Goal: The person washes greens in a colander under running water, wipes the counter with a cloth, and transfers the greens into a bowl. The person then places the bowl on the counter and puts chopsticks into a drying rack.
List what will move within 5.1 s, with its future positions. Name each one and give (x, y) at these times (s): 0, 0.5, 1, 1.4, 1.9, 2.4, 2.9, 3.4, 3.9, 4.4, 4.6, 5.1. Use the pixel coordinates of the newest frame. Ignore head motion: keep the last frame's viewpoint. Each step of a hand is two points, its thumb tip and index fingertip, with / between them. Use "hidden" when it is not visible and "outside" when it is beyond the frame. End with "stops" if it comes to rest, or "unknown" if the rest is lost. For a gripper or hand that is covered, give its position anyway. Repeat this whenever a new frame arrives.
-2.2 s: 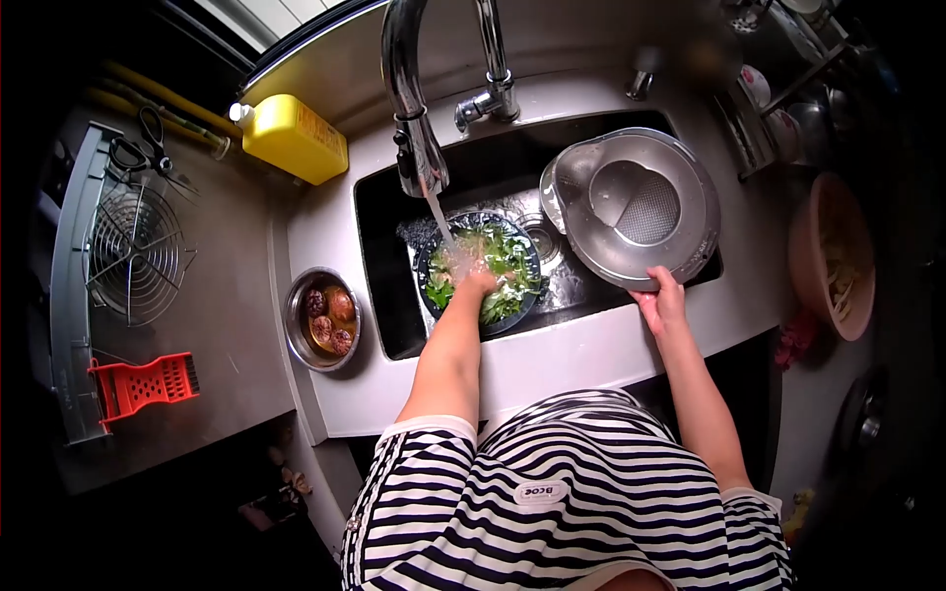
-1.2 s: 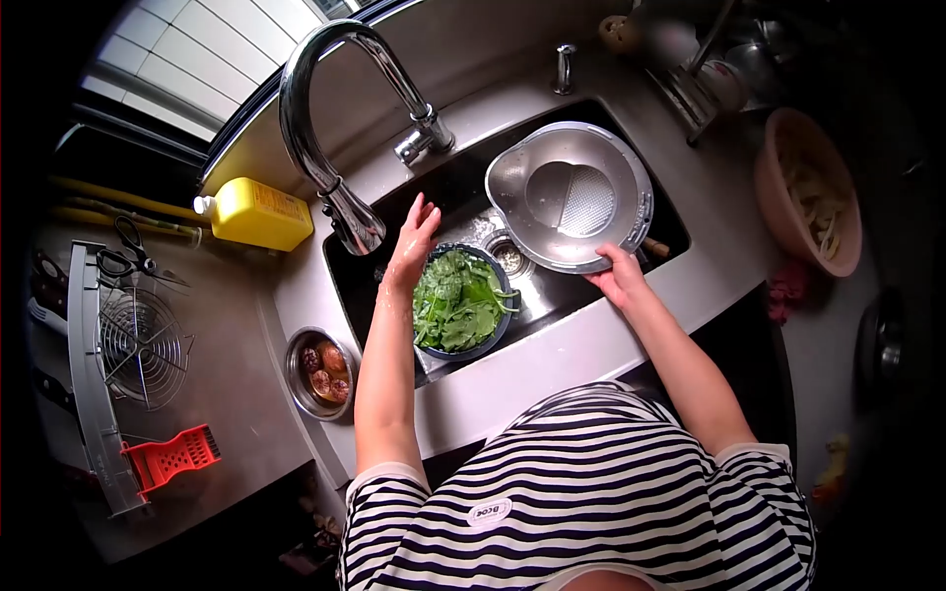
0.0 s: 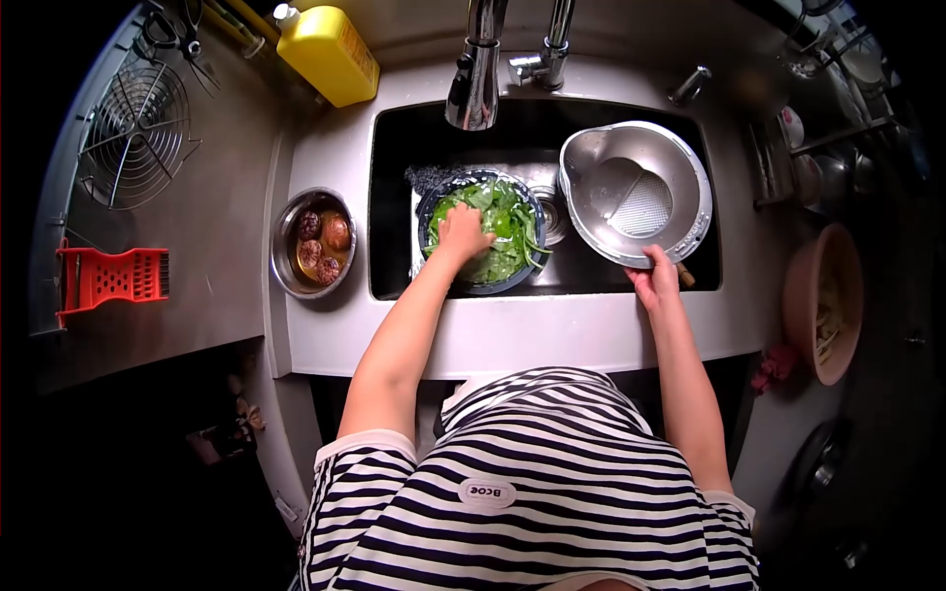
steel colander bowl: (636, 195) (628, 194) (635, 192) (635, 205) (647, 209) (644, 208) (635, 208) (636, 208) (612, 208) (625, 213) (633, 211) (614, 225)
bunch of leafy greens: (485, 230) (481, 229) (489, 232) (482, 228) (484, 232) (483, 231) (493, 228) (486, 229) (516, 252) (484, 229) (484, 231) (483, 221)
left hand: (494, 244)/(480, 215) (526, 237)/(501, 192) (460, 220)/(466, 206) (503, 270)/(497, 216) (485, 238)/(490, 212) (503, 232)/(505, 205) (464, 208)/(463, 192) (511, 248)/(507, 210) (519, 217)/(530, 177) (489, 220)/(482, 227) (489, 220)/(476, 207) (557, 193)/(562, 165)
right hand: (645, 246)/(640, 243) (642, 246)/(638, 242) (645, 248)/(643, 244) (649, 265)/(649, 262) (654, 272)/(652, 265) (651, 269)/(651, 261) (645, 268)/(649, 259) (642, 269)/(642, 265) (649, 266)/(692, 237) (644, 281)/(681, 253) (647, 281)/(682, 256) (638, 287)/(674, 251)

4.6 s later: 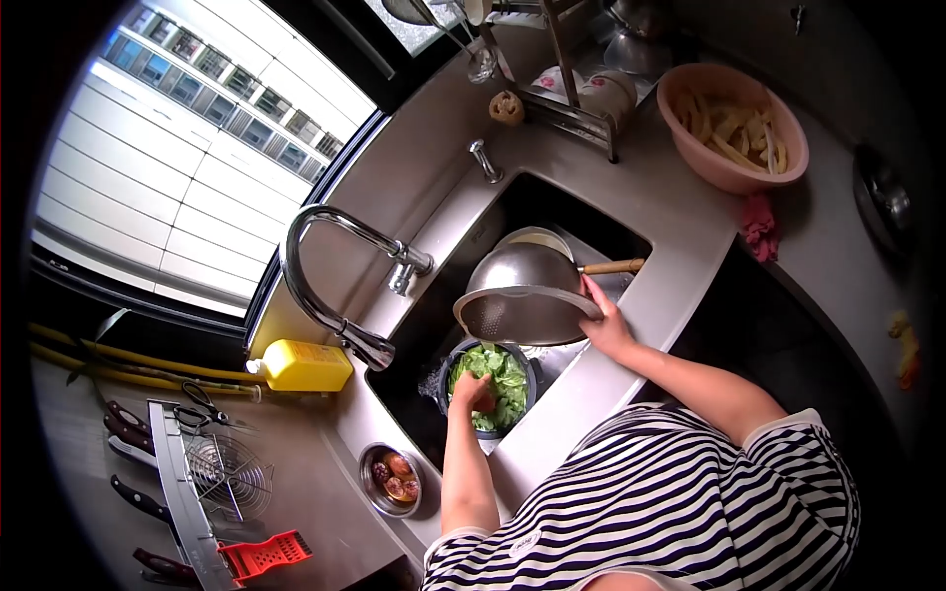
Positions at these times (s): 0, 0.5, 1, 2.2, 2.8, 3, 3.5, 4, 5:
steel colander bowl: (525, 295) (517, 322) (486, 336) (489, 384) (461, 428) (463, 434) (469, 428) (468, 431) (464, 439)
pink cloth: (760, 228) (760, 228) (760, 213) (501, 214) (471, 180) (443, 212) (429, 254) (342, 285) (380, 328)
left hand: (485, 377)/(472, 376) (469, 344)/(456, 325) (439, 372)/(429, 356) (476, 426)/(453, 421) (446, 461)/(433, 455) (444, 463)/(432, 458) (447, 475)/(435, 469) stops
right hand: (585, 320)/(586, 278) (576, 334)/(566, 290) (754, 224)/(767, 212) (511, 205)/(502, 200) (450, 198)/(450, 188) (423, 226)/(418, 227) (437, 265)/(433, 252) (352, 283)/(351, 278) (396, 327)/(378, 329)

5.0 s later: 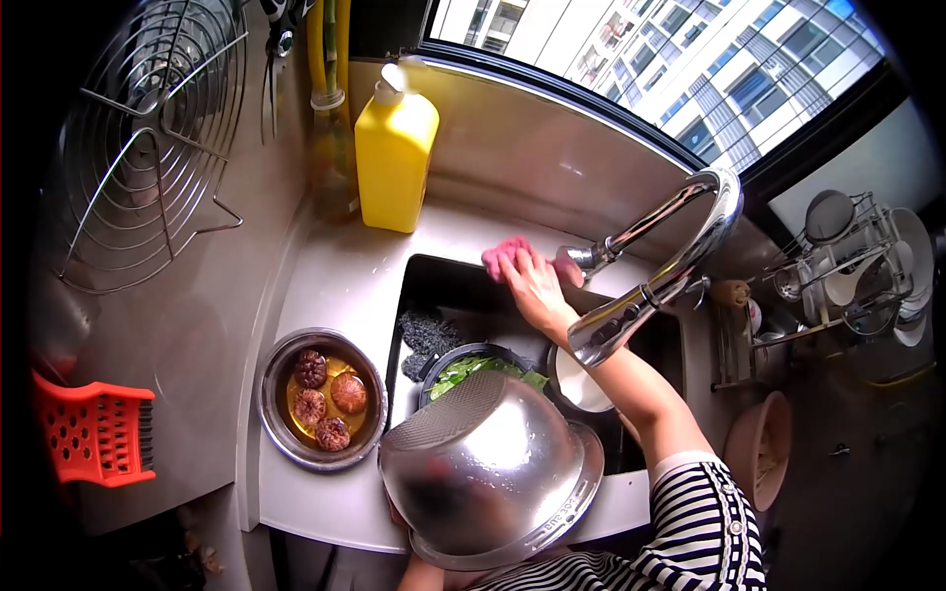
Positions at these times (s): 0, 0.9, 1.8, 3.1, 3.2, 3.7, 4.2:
steel colander bowl: (488, 467) hidden hidden (414, 442) (411, 442) (413, 438) (415, 435)
pink cloth: (507, 259) (581, 209) (634, 230) (657, 247) (636, 260) (661, 260) (699, 237)
right hand: (519, 280)/(505, 256) (580, 221)/(575, 206) (635, 243)/(635, 232) (660, 247)/(667, 241) (633, 251)/(641, 237) (669, 256)/(667, 249) (701, 244)/(707, 246)

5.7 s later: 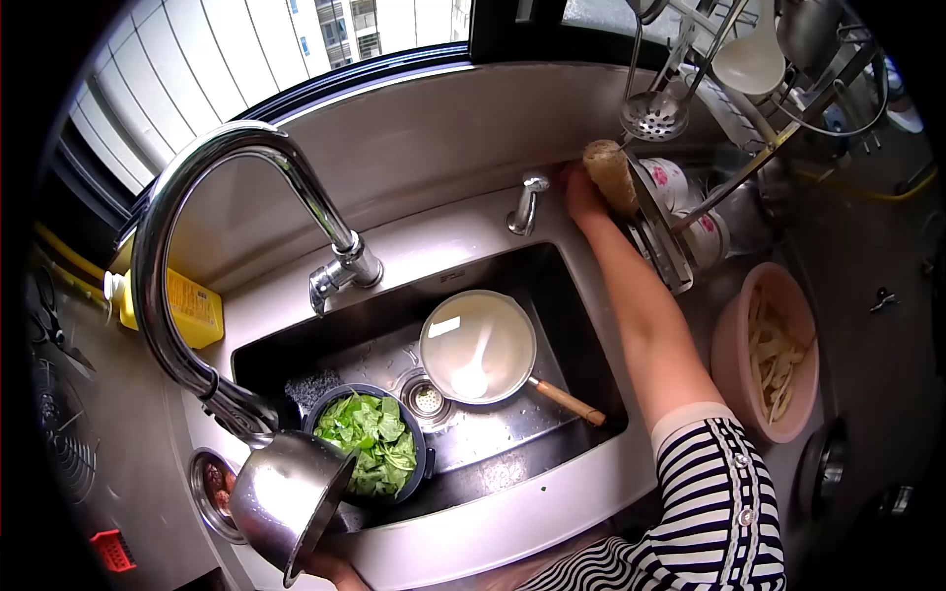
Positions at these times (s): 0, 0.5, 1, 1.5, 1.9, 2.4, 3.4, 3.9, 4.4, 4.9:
steel colander bowl: (290, 499) (290, 494) (275, 475) (279, 479) (278, 470) (275, 459) (254, 450) (285, 463) (342, 477) (392, 464)
pink cloth: (569, 177) (584, 223) (660, 411) (453, 498) (691, 419) (768, 480) (338, 586) (462, 509) (688, 408) (696, 421)
left hand: (286, 541)/(275, 527) (282, 541)/(273, 525) (278, 523)/(283, 517) (277, 529)/(279, 513) (275, 520)/(275, 506) (272, 507)/(268, 497) (251, 502)/(269, 493) (285, 516)/(303, 509) (337, 530)/(351, 523) (372, 511)/(382, 501)
right hand: (555, 183)/(557, 176) (587, 238)/(588, 223) (656, 444)/(668, 425) (461, 529)/(460, 506) (689, 443)/(704, 426) (773, 497)/(782, 492) outside (480, 538)/(464, 531) (668, 434)/(689, 411) (444, 511)/(448, 479)

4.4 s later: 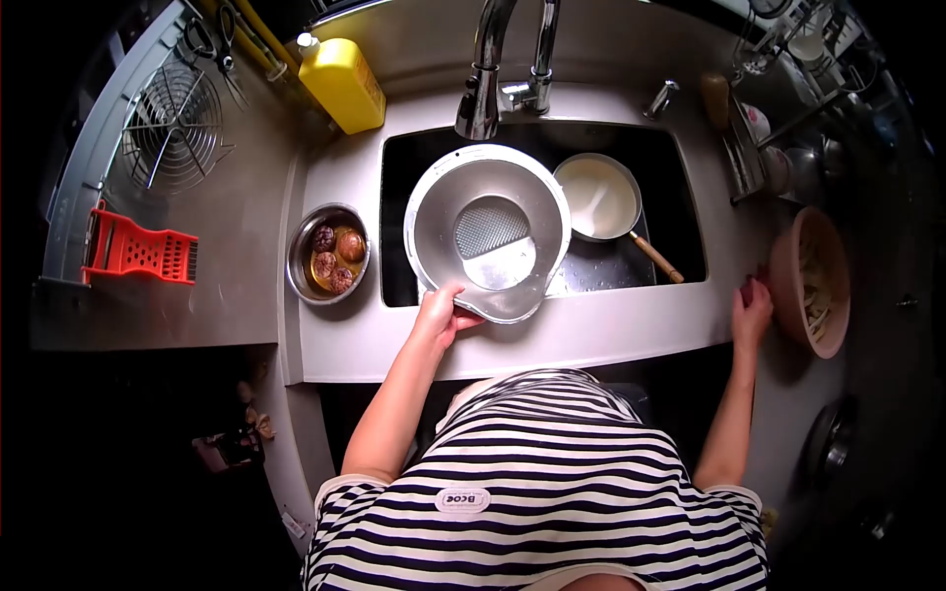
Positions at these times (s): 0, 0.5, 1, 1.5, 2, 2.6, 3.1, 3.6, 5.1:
steel colander bowl: (488, 232) (546, 219) (619, 205) (621, 205) (615, 206) (616, 207) (610, 208) (610, 208) (619, 205)
bunch of leafy greens: (503, 244) (503, 244) (491, 244) (482, 247) (483, 247) (487, 250) (480, 242) (482, 246) (473, 235)
left hand: (461, 283)/(470, 287) (511, 261)/(515, 263) (481, 251)/(453, 206) (515, 250)/(505, 215) (490, 241)/(484, 214) (494, 229)/(481, 212) (486, 234)/(475, 209) (505, 241)/(486, 203) (540, 191)/(534, 191)
right hand: (736, 291)/(753, 277) (583, 262)/(578, 254) (632, 260)/(633, 254) stops

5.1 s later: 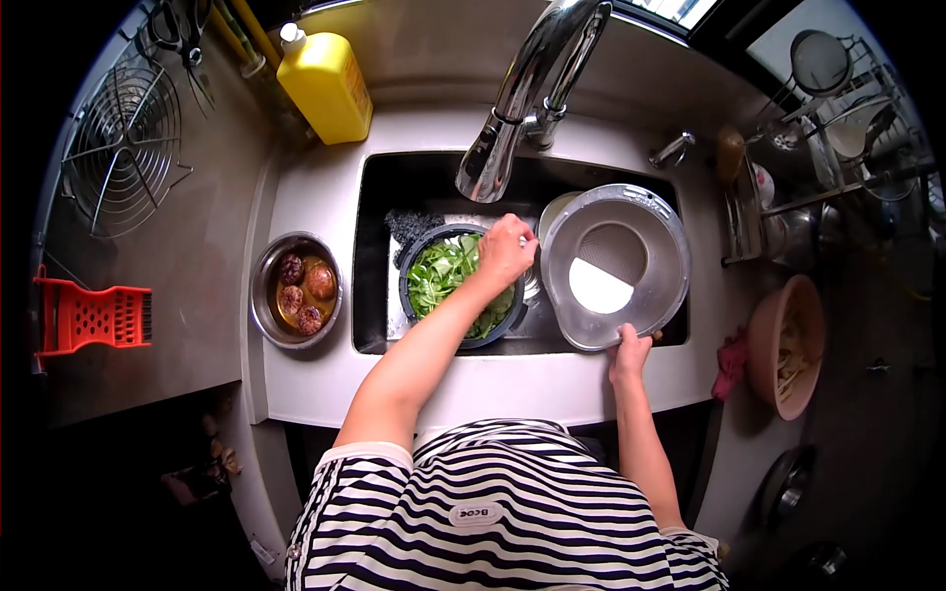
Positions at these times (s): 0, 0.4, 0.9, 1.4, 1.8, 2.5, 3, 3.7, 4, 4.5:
steel colander bowl: (615, 266) (617, 265) (613, 265) (612, 266) (610, 266) (614, 266) (644, 256) (668, 273) (626, 256) (602, 271)
bunch of leafy greens: (455, 282) (448, 278) (463, 287) (465, 287) (466, 287) (467, 286) (476, 272) (467, 264) (507, 258) (598, 287)
left hand: (534, 241)/(527, 241) (525, 253)/(526, 247) (483, 316)/(481, 261) (470, 285)/(473, 259) (481, 298)/(480, 241) (476, 293)/(468, 258) (446, 276)/(442, 245) (444, 278)/(439, 247) (484, 287)/(478, 245) (580, 287)/(569, 241)
right hand: (622, 325)/(623, 325) (623, 326)/(622, 328) (621, 326)/(620, 323) (622, 326)/(620, 322) (620, 325)/(622, 318) (621, 326)/(620, 327) (666, 328)/(710, 312) (693, 335)/(731, 331) (638, 320)/(649, 309) (611, 328)/(617, 316)

